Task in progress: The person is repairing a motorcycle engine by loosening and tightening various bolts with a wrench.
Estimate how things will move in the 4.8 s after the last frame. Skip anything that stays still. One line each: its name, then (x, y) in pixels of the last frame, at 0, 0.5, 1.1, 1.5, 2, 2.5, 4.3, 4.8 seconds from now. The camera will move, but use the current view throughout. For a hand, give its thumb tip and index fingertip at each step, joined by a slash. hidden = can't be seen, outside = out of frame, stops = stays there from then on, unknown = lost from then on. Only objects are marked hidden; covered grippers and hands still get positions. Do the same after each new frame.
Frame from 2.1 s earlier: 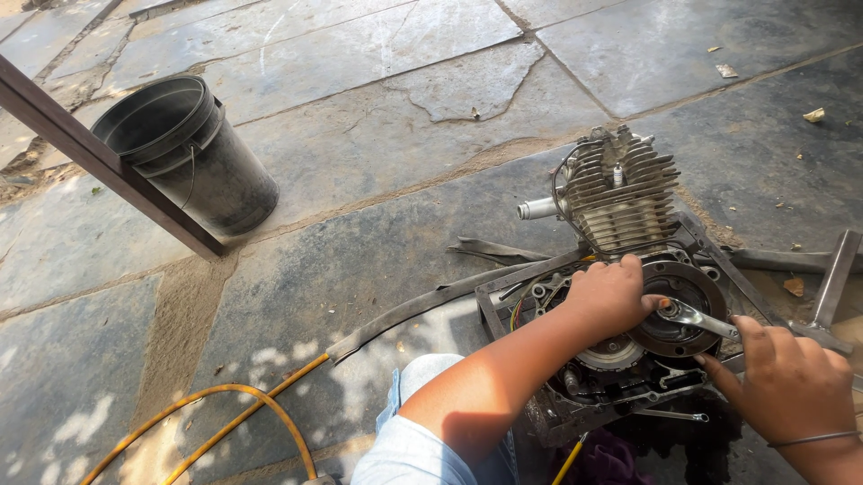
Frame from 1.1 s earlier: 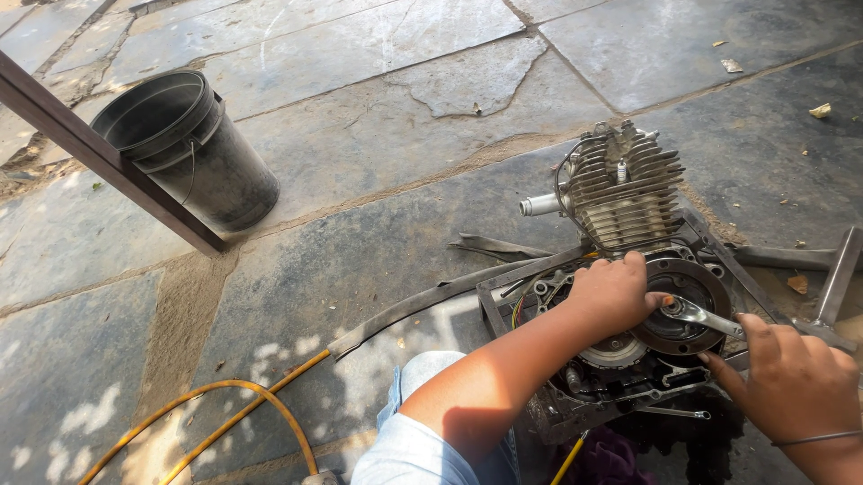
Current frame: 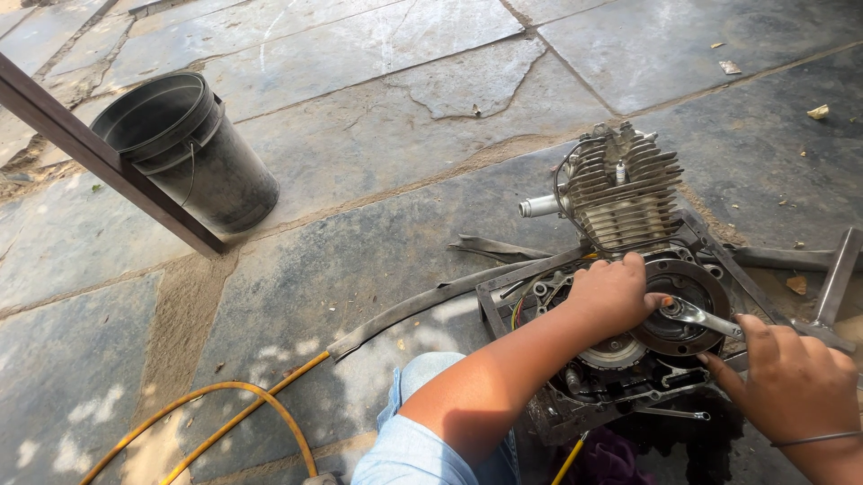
left hand: (673, 304)/(630, 275) (671, 303)/(629, 274) (668, 303)/(628, 275) (668, 303)/(628, 275) (669, 304)/(628, 278) (684, 316)/(639, 261) stops

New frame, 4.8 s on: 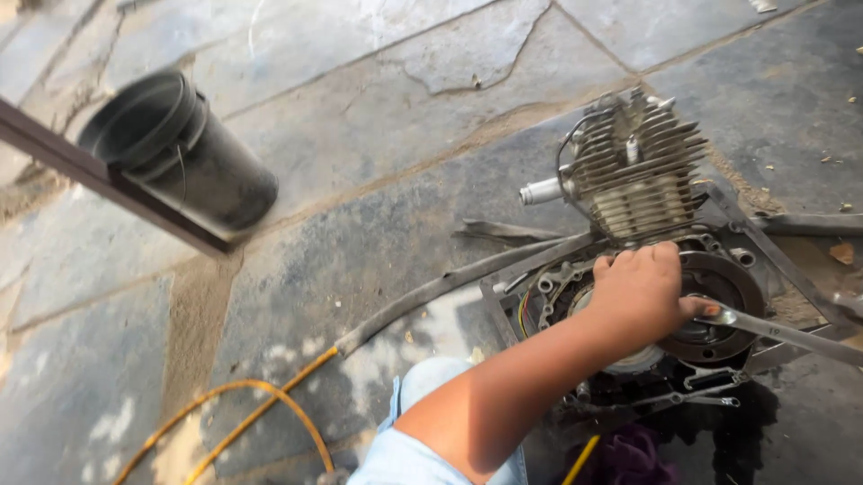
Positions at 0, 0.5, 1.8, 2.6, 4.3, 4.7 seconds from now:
silver ring wrench: (796, 338) (791, 324) (860, 362) (844, 390) (769, 273) (735, 238)
left hand: (715, 311)/(664, 263) (711, 303)/(657, 254) (674, 291)/(653, 252) (641, 281)/(636, 250) (676, 277)/(660, 257) (681, 293)/(657, 252)

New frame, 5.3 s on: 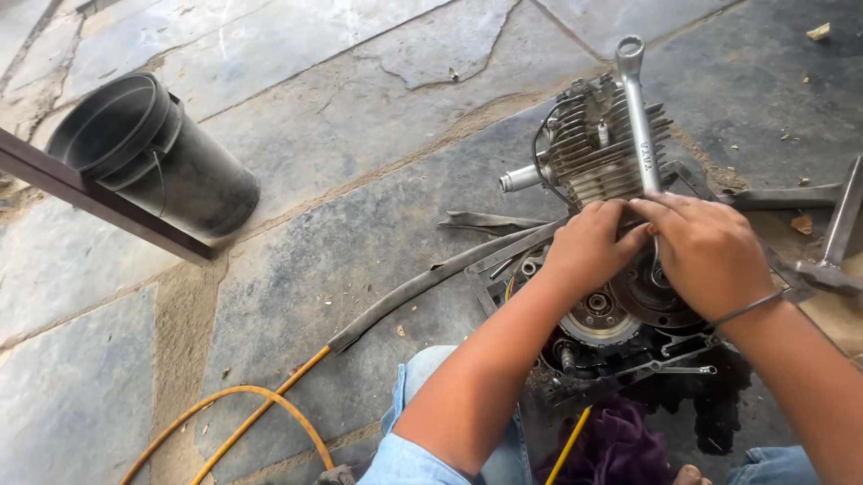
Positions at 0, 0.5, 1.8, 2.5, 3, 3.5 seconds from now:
silver ring wrench: (647, 159) (635, 156) (552, 210) (534, 220) (529, 268) (547, 307)
left hand: (650, 229)/(625, 207) (587, 173)/(576, 173) (481, 162)/(484, 183) (455, 177)/(458, 186) (462, 276)/(447, 265) (464, 359)/(452, 338)
right hand: (655, 228)/(642, 202) (637, 242)/(652, 199) (637, 268)/(608, 233) (635, 271)/(604, 240) (651, 283)/(617, 254) (654, 293)/(617, 269)

